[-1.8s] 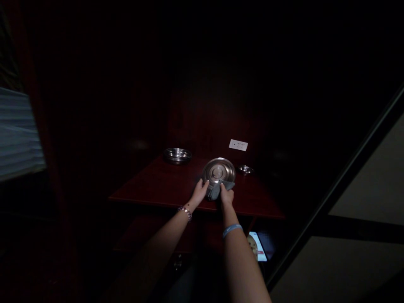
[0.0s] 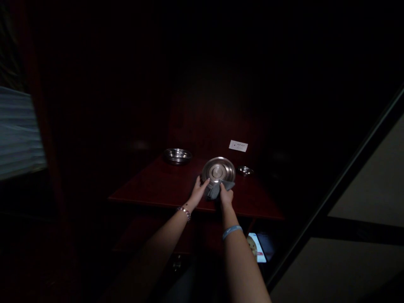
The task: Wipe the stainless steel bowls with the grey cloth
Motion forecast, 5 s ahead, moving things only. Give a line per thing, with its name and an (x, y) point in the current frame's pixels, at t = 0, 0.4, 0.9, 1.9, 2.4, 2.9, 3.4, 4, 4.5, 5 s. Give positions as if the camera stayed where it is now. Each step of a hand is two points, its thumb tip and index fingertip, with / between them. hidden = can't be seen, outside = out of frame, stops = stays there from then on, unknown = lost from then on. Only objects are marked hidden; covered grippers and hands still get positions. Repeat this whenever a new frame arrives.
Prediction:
left hand: (210, 180)/(207, 175) (213, 184)/(212, 181) (211, 183)/(211, 182) (214, 185)/(213, 182) (212, 185)/(211, 181) (204, 177)/(205, 176) (211, 182)/(210, 178) (210, 183)/(209, 182) (207, 179)/(207, 178) (210, 183)/(209, 178)

